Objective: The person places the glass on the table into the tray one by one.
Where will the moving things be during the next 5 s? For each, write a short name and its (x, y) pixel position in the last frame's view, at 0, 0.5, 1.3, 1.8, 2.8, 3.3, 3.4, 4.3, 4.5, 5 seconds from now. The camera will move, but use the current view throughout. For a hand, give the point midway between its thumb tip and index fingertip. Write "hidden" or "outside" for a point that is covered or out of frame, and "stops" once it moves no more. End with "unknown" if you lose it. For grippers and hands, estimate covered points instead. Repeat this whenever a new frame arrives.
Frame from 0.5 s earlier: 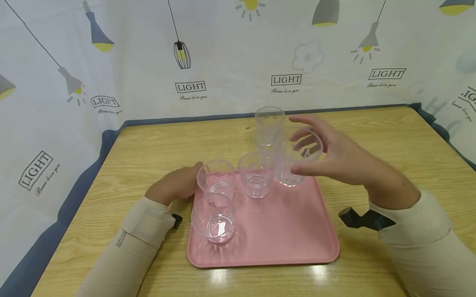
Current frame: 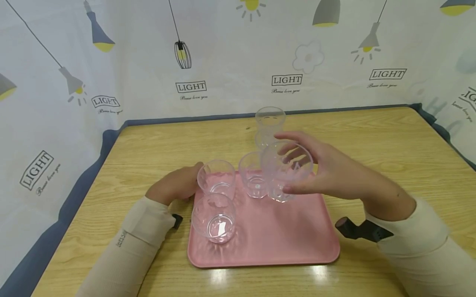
clear glass: (286, 170) (278, 182) (269, 196) (267, 203) (268, 207) (266, 209) (266, 210) (265, 218) stops
right hand: (277, 161) (269, 175) (261, 192) (259, 199) (259, 200) (258, 203) (257, 204) (257, 212) stops

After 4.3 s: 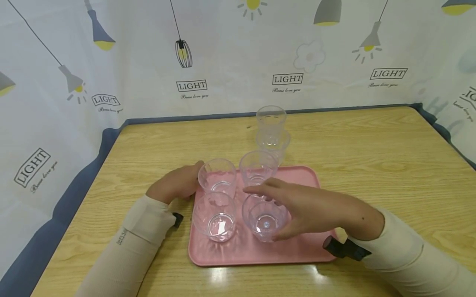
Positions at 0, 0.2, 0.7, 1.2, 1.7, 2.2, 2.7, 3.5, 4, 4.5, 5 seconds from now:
right hand: (258, 211) (259, 212) (260, 210) (261, 210) (264, 194) (272, 168) (283, 147) (286, 144) (281, 144) (276, 141) (274, 140)

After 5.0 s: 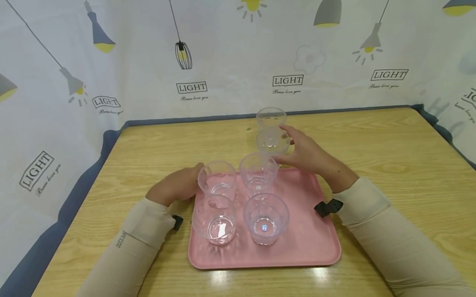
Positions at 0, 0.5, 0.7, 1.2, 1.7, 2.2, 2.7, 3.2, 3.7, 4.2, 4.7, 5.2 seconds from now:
clear glass: (272, 148) (272, 147) (272, 147) (281, 144) (283, 148) (289, 155) (293, 157) (294, 164) (295, 169) (296, 173) stops
right hand: (274, 142) (274, 142) (274, 143) (279, 138) (281, 141) (281, 143) (285, 148) (289, 158) (289, 164) (291, 168) stops

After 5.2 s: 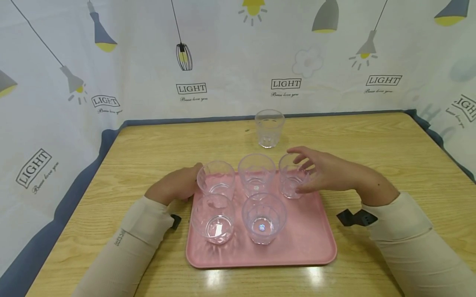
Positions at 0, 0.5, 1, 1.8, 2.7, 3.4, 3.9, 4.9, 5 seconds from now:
right hand: (289, 170) (289, 169) (287, 159) (289, 151) (290, 147) (288, 135) unknown

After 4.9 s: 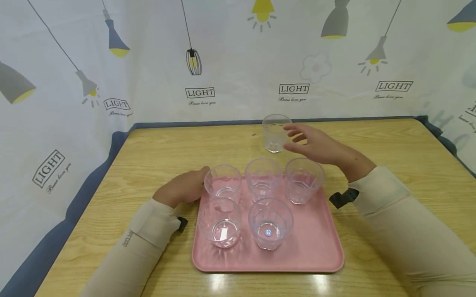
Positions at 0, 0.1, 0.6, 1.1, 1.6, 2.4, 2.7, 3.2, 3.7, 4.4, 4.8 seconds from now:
clear glass: (277, 133) (277, 133) (277, 133) (277, 133) (277, 133) (276, 133) (276, 133) (276, 133) (276, 134) (283, 138) (290, 139)
right hand: (281, 138) (282, 137) (284, 132) (283, 130) (281, 127) (278, 126) (278, 125) (278, 127) (278, 128) (285, 131) (291, 132)

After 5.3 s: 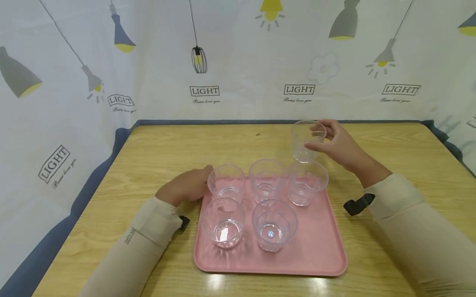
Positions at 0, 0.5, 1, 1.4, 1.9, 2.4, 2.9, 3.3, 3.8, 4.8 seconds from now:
clear glass: (306, 141) (321, 144) (327, 151) (332, 152) (345, 142) (353, 140) (352, 154) (346, 171) (338, 189) (330, 214)
right hand: (309, 134) (320, 134) (327, 141) (331, 142) (342, 133) (350, 132) (348, 144) (340, 159) (329, 180) (316, 206)

